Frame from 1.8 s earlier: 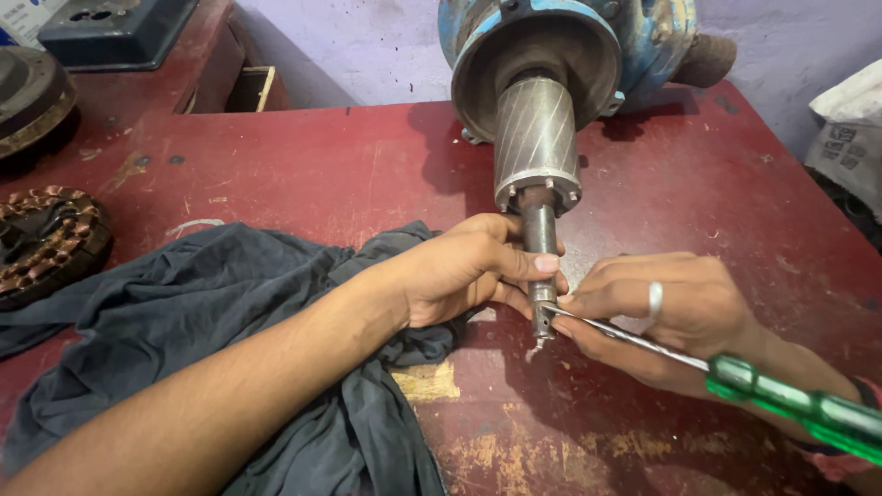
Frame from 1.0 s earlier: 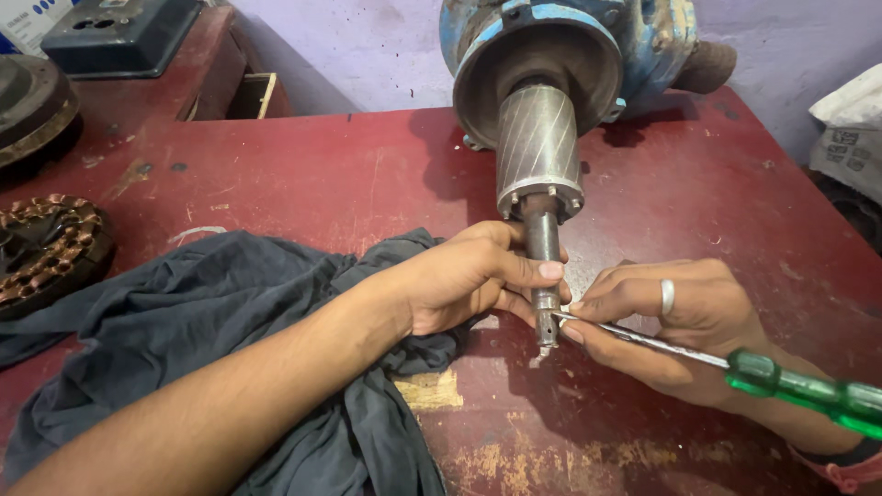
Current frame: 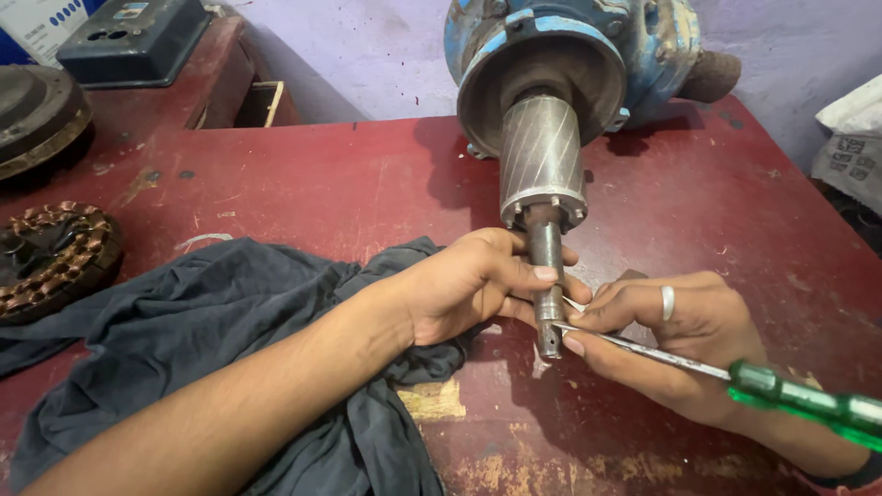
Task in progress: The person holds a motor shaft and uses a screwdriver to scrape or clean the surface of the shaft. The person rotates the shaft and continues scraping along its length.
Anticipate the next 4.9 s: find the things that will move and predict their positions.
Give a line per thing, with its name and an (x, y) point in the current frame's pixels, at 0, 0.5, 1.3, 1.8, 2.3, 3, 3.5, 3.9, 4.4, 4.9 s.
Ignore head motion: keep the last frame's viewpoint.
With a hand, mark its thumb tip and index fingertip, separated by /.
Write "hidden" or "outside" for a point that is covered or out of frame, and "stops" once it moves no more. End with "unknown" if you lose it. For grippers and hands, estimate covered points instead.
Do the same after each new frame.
green-handled screwdriver: (735, 378) (721, 373) (733, 388) (734, 383) (732, 388) (731, 363) (733, 354) (831, 250) (713, 228) (662, 246)
dark grey cloth: (255, 355) (255, 355) (255, 355) (255, 355) (255, 355) (255, 355) (255, 355) (255, 355) (255, 355) (259, 379)
left hand: (548, 269)/(572, 261) (552, 270)/(563, 264) (553, 270)/(563, 269) (558, 268)/(566, 269) (558, 268)/(568, 264) (557, 269)/(565, 270) (559, 269)/(567, 269) (571, 274)/(570, 270) (511, 259)/(483, 256) (494, 269)/(472, 268)
right hand: (580, 342)/(576, 332) (575, 341)/(574, 330) (574, 339)/(577, 330) (579, 338)/(583, 332) (579, 342)/(579, 334) (585, 341)/(583, 328) (582, 339)/(578, 328) (682, 214)/(681, 212) (685, 239)/(686, 228) (681, 259)/(700, 253)

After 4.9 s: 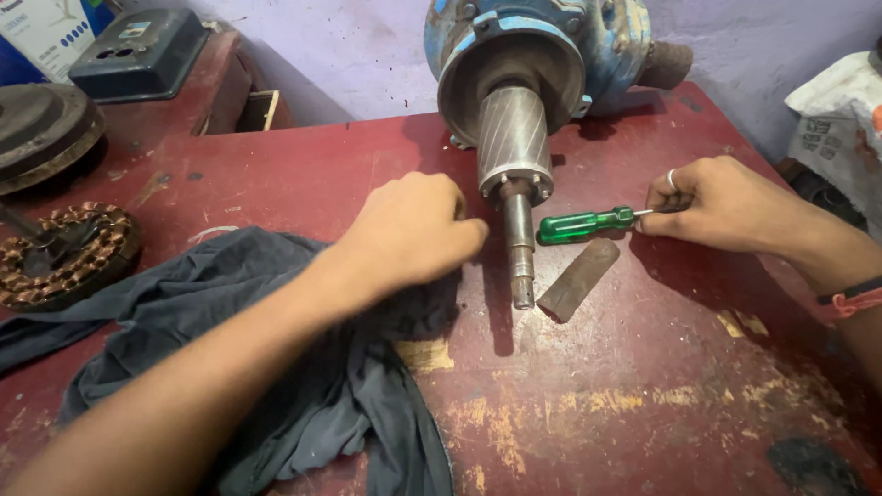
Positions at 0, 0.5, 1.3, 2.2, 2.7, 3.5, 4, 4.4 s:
green-handled screwdriver: (627, 216) (619, 218) (609, 218) (608, 222) (629, 236) (680, 145) (683, 175) (656, 185)
dark grey cloth: (269, 347) (289, 339) (310, 348) (305, 349) (304, 350) (315, 332) (321, 323) (296, 328)
left hand: (471, 236)/(453, 237) (549, 253)/(524, 245) (559, 280)/(543, 295) (554, 282)/(543, 290) (526, 289)/(543, 282) (550, 283)/(536, 282) (553, 286)/(539, 286) (432, 287)/(429, 289)
right hand: (643, 226)/(661, 220) (634, 229)/(642, 219) (624, 227)/(633, 222) (623, 229)/(638, 227) (606, 260)/(615, 257) (684, 163)/(663, 211) (647, 200)/(617, 220) (612, 227)/(586, 238)

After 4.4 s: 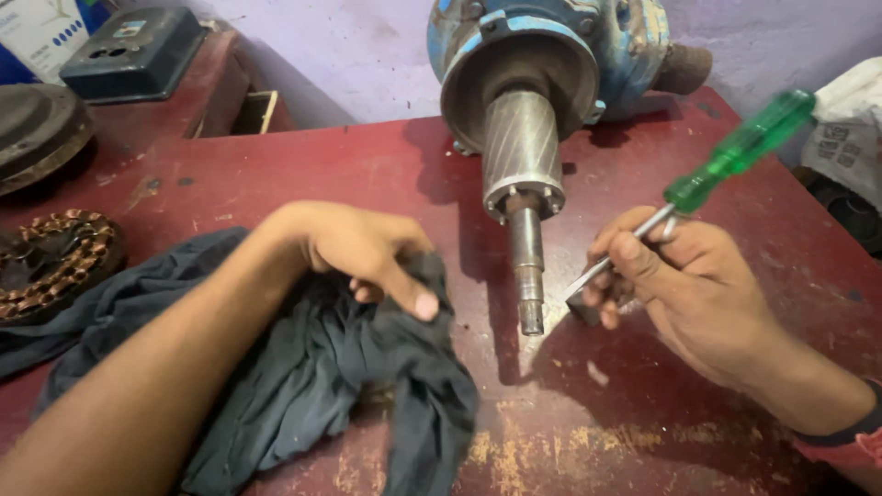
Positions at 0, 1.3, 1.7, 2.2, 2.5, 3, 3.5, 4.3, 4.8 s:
green-handled screwdriver: (678, 201) (648, 202) (652, 219) (643, 207) (634, 206) (635, 202) (624, 198) (631, 209) (627, 189)
left hand: (430, 309)/(428, 308) (534, 242)/(551, 247) (550, 246)/(550, 253) (553, 233)/(556, 273) (553, 227)/(550, 263) (549, 228)/(550, 266) (545, 223)/(548, 263) (551, 230)/(540, 277) (549, 220)/(542, 277)
right hand: (628, 246)/(600, 257) (577, 267)/(582, 260) (568, 282)/(574, 273) (570, 278)/(574, 270) (561, 280)/(567, 273) (563, 279)/(570, 268) (555, 278)/(563, 265) (559, 280)/(566, 274) (560, 261)/(565, 259)

